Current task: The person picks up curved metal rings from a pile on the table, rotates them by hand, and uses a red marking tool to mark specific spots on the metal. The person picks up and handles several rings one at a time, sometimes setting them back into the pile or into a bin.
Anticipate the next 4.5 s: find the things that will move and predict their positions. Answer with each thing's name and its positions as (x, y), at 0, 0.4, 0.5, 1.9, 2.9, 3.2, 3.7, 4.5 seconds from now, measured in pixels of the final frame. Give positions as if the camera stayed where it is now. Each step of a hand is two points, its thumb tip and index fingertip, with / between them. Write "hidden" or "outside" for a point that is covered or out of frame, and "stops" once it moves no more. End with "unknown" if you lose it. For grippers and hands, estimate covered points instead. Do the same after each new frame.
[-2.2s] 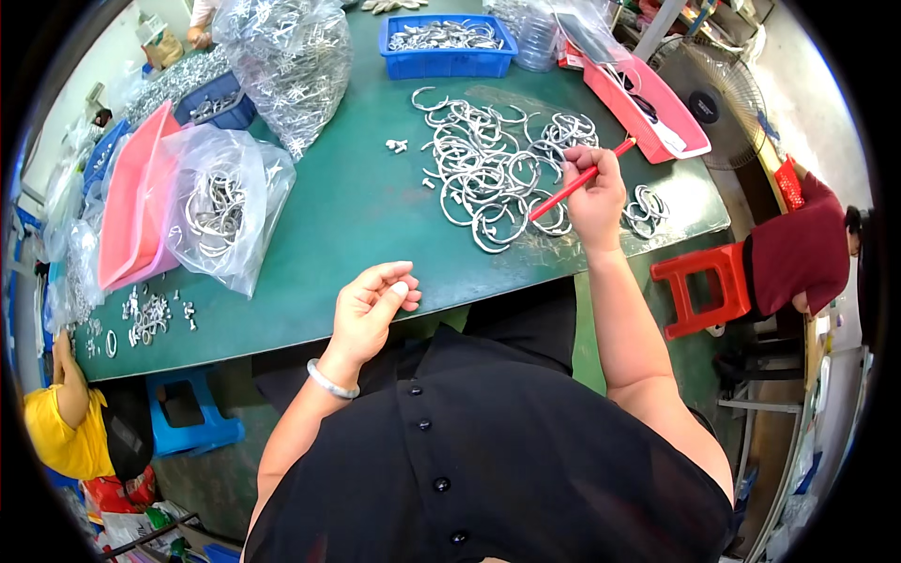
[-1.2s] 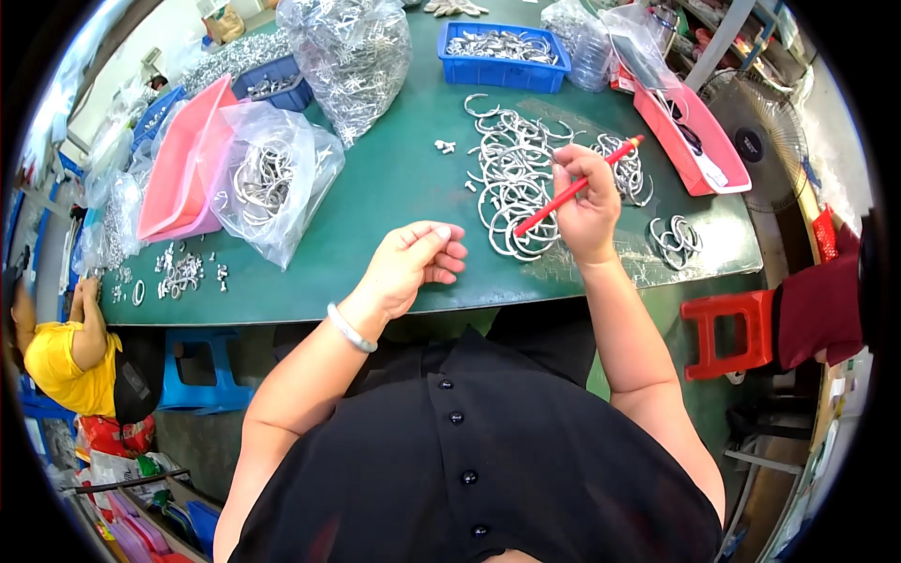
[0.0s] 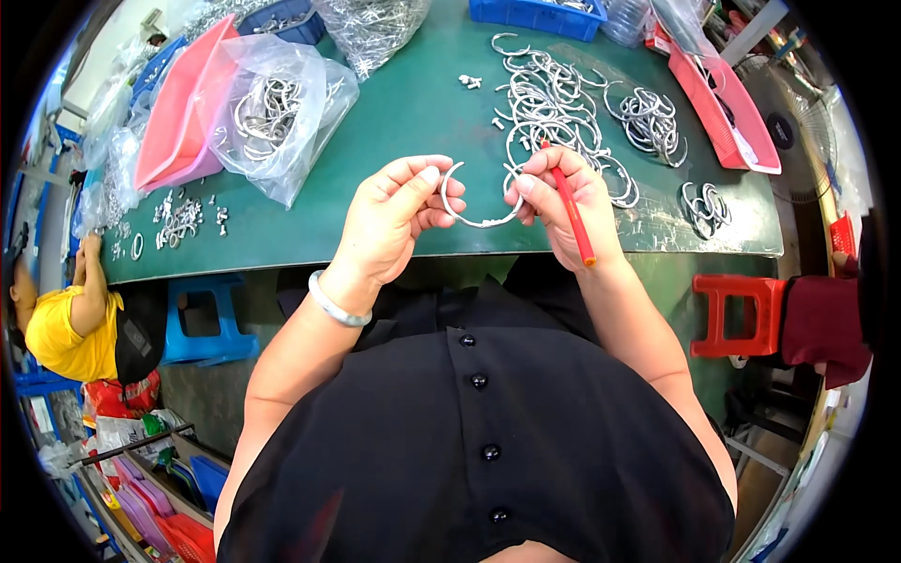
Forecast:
red marking pencil: (569, 204) (564, 201) (563, 203) (520, 240) (537, 237) (546, 232) (561, 232) (577, 222)
curved silver metal ring: (481, 201) (480, 201) (479, 201) (452, 210) (468, 216) (472, 215) (485, 210) (351, 125)
left hand: (433, 170)/(449, 163) (429, 189)/(450, 181) (428, 192)/(448, 182) (429, 192)/(443, 174) (448, 208)/(466, 208) (448, 208)/(465, 210) (449, 226)/(457, 204) (317, 141)/(327, 134)
right hand: (523, 178)/(529, 170) (519, 174)/(524, 170) (518, 175)/(523, 171) (477, 238)/(487, 206) (484, 206)/(512, 209) (493, 200)/(516, 203) (522, 206)/(521, 195) (542, 199)/(540, 183)

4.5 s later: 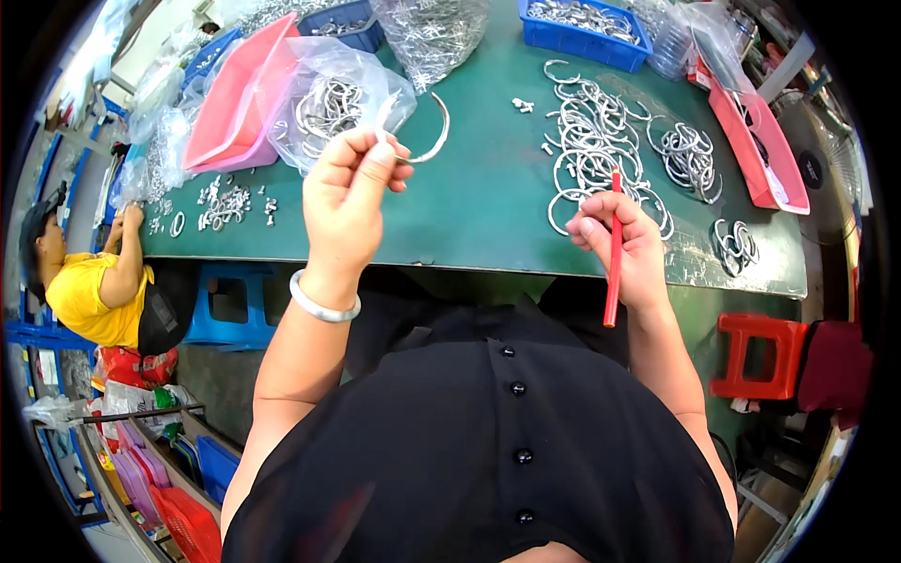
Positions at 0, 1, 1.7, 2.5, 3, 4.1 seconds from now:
red marking pencil: (615, 249) (639, 251) (625, 233) (619, 241) (626, 232) (614, 238)
curved silver metal ring: (417, 135) (331, 158) hidden hidden hidden hidden
curved silver metal ring: (572, 211) (574, 212) (577, 210) (566, 230) (560, 204) (543, 215)
left hand: (383, 146)/(392, 141) (354, 138)/(368, 125) (494, 164)/(496, 150) (551, 233)/(543, 244) (519, 184)/(535, 191) unknown
right hand: (584, 224)/(584, 209) (612, 221)/(610, 208) (612, 214)/(616, 201) (591, 220)/(593, 205) (591, 196)/(585, 193) (579, 205)/(562, 197)

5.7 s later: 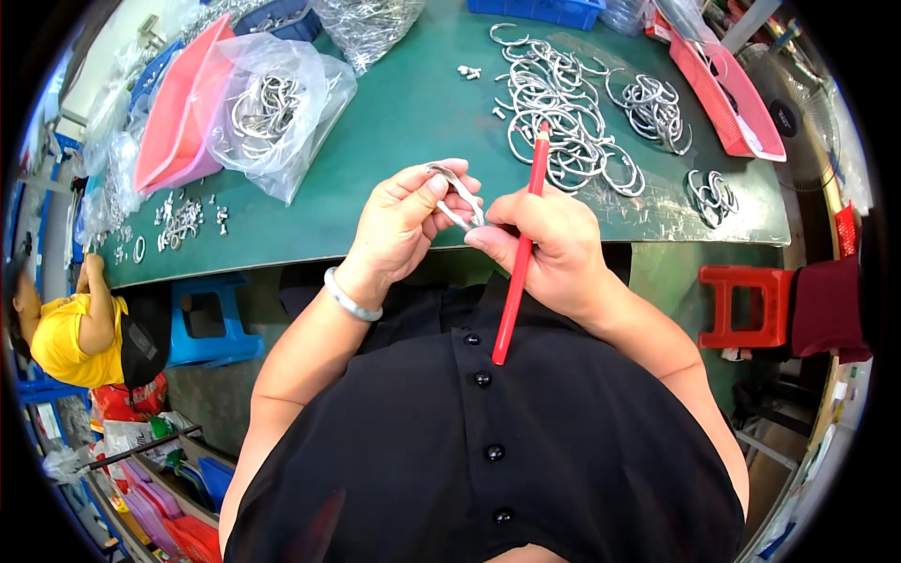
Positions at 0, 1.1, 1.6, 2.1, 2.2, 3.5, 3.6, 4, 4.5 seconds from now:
red marking pencil: (524, 245) (558, 215) (599, 173) (544, 117) (546, 118) (601, 130) (604, 125) (586, 131) (568, 137)
curved silver metal ring: (458, 198) (497, 192) (238, 90) hidden hidden hidden hidden hidden hidden
curved silver metal ring: hidden hidden hidden hidden hidden (559, 131) (560, 131) (545, 135) (528, 154)
left hand: (439, 177)/(462, 164) (467, 213)/(472, 192) (241, 112)/(235, 101) (289, 124)/(285, 107) (312, 133)/(310, 116) (447, 202)/(459, 200) (448, 201)/(461, 202) stops
right hand: (480, 239)/(494, 217) (527, 192)/(525, 176) (585, 153)/(586, 137) (548, 116)/(534, 100) (550, 116)/(535, 100) (583, 116)/(590, 91) (583, 113)/(590, 87) (561, 121)/(565, 93) (548, 134)/(541, 100)

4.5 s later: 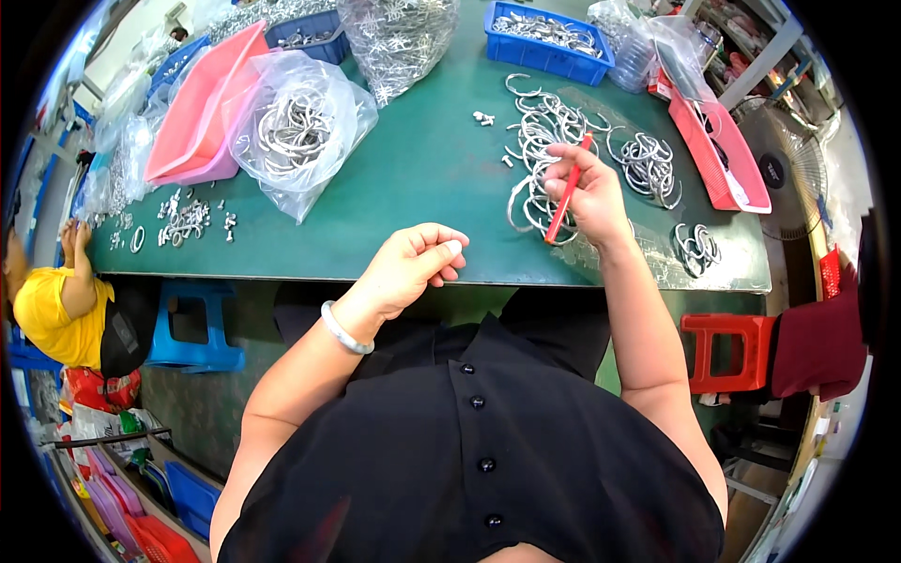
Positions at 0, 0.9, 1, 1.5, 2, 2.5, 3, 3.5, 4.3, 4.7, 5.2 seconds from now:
red marking pencil: (569, 189) (568, 196) (567, 196) (560, 199) (565, 199) (573, 222) (555, 241) (546, 240) (544, 243) stops
curved silver metal ring: (531, 201) (537, 212) (537, 213) (528, 210) (527, 198) (516, 206) (486, 232) (481, 239) (475, 234) stops
left hand: (454, 245)/(466, 245) (512, 251)/(510, 247) (520, 243)/(518, 244) (513, 213)/(517, 227) (511, 206)/(494, 211) (481, 209)/(491, 204) (448, 224)/(443, 181) (433, 222)/(444, 195) (441, 226)/(456, 225) (432, 213)/(449, 219) (436, 215)/(451, 220)
right hand: (551, 184)/(547, 152) (549, 192)/(541, 162) (548, 193)/(541, 162) (548, 196)/(538, 173) (550, 194)/(543, 170) (552, 217)/(550, 186) (530, 231)/(541, 191) (523, 226)/(534, 187) (519, 230)/(530, 196) stops

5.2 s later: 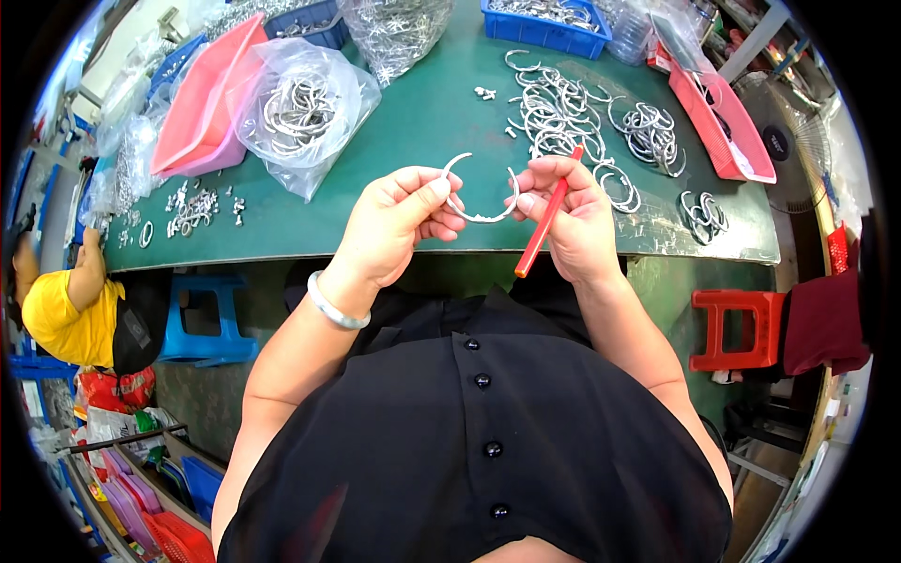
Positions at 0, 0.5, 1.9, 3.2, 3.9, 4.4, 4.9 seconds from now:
red marking pencil: (550, 211) (572, 228) (551, 220) (560, 202) (595, 198) (628, 203) (624, 217)
curved silver metal ring: (480, 196) (505, 205) (483, 204) (483, 187) (302, 112) hidden hidden
left hand: (442, 182)/(457, 187) (468, 217)/(476, 197) (458, 201)/(484, 200) (441, 177)/(460, 185) (323, 117)/(326, 113) (396, 120)/(389, 103) (534, 180)/(527, 193)
right hand: (526, 198)/(533, 166) (537, 207)/(551, 173) (505, 199)/(519, 157) (525, 175)/(524, 155) (568, 174)/(568, 155) (611, 176)/(615, 162) (610, 192)/(614, 179)

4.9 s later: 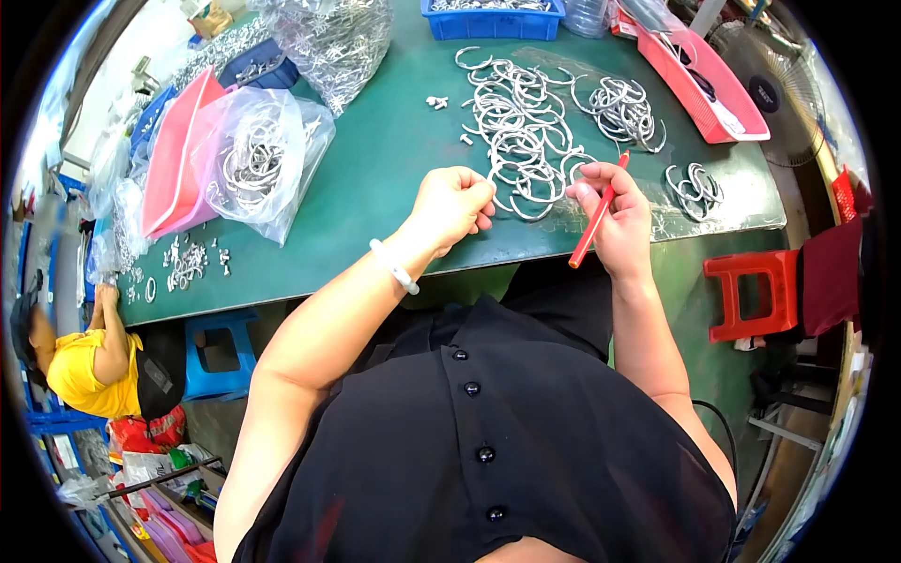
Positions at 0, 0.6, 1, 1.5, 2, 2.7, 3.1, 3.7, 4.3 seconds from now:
red marking pencil: (600, 211) (589, 194) (572, 170) (546, 193) (497, 223) (515, 229) (515, 233) (516, 241) (524, 240)
curved silver metal ring: (528, 172) (519, 144) (513, 151) (480, 165) (432, 175) (424, 215) (425, 219) (430, 225) (435, 229)
left hand: (499, 187)/(494, 201) (480, 171)/(481, 175) (479, 159)/(477, 159) (435, 192)/(448, 184) (400, 196)/(417, 199) (383, 217)/(393, 228) (383, 218)/(391, 230) (388, 221)/(399, 237) (394, 226)/(405, 231)
right hand: (580, 187)/(584, 171) (571, 169)/(574, 153) (554, 152)/(552, 129) (504, 164)/(505, 137) (463, 192)/(463, 159) (473, 203)/(468, 172) (472, 209)/(468, 176) (470, 216)/(466, 186) (477, 215)/(470, 191)

